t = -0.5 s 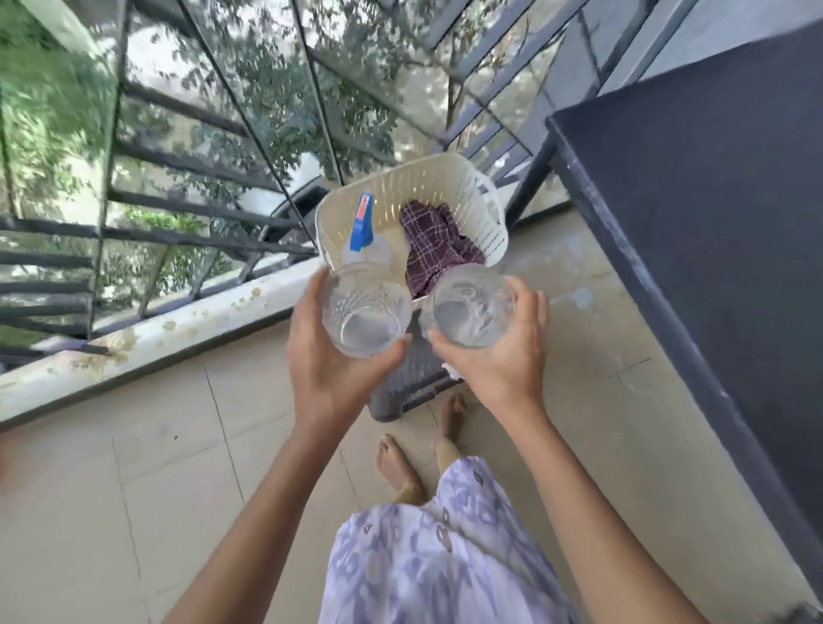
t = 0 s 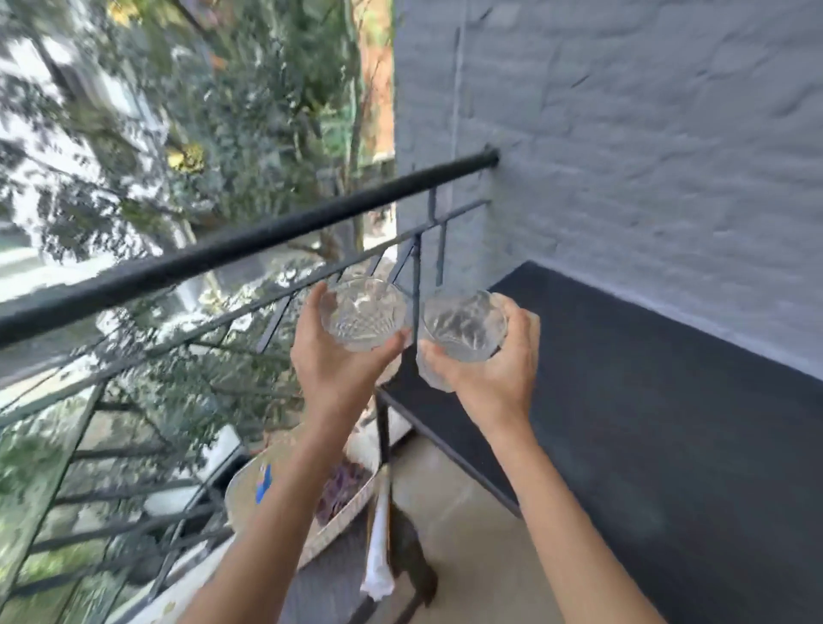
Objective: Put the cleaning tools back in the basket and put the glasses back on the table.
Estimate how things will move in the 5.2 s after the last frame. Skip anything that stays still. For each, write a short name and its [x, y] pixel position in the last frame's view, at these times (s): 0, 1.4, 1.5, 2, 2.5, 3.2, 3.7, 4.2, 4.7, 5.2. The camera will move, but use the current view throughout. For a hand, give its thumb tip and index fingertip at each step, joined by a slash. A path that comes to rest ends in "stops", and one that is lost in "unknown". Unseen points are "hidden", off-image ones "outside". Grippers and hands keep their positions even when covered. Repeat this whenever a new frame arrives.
clear diamond-patterned glass: [365, 324] [801, 360] [783, 366] [741, 380] [734, 385] [733, 392] stops
clear faceted glass: [459, 335] outside outside outside outside stops
wooden napkin holder with white napkins: [378, 534] [378, 534] [378, 534] [378, 534] [378, 534] [378, 534] [378, 534] [378, 534] [379, 526] [388, 454]
left hand: [406, 330]/[329, 284] outside/[775, 306] [820, 386]/[759, 316] [771, 403]/[720, 346] [761, 409]/[716, 356] [747, 417]/[689, 360] [488, 467]/[451, 443] [340, 521]/[352, 534] [353, 517]/[380, 533] [357, 464]/[385, 464]
right hand: [423, 347]/[483, 297] outside outside [806, 423]/outside [797, 428]/outside [787, 421]/outside [563, 455]/[578, 430] [381, 532]/[404, 516] [367, 537]/[382, 549] [381, 476]/[401, 484]

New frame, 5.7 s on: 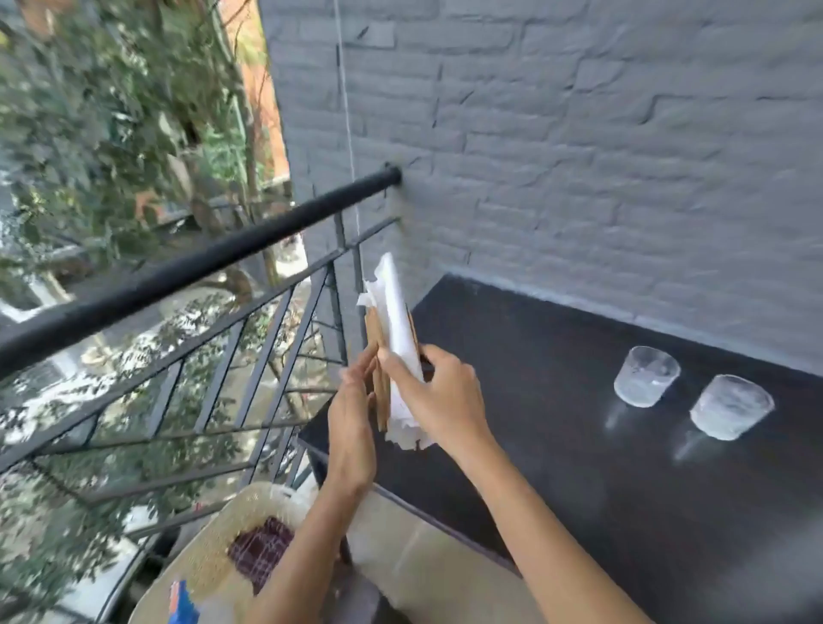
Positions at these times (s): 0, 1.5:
wooden napkin holder with white napkins: [395, 354] outside
left hand: [353, 362]/[385, 337] outside
right hand: [394, 344]/[406, 377] outside

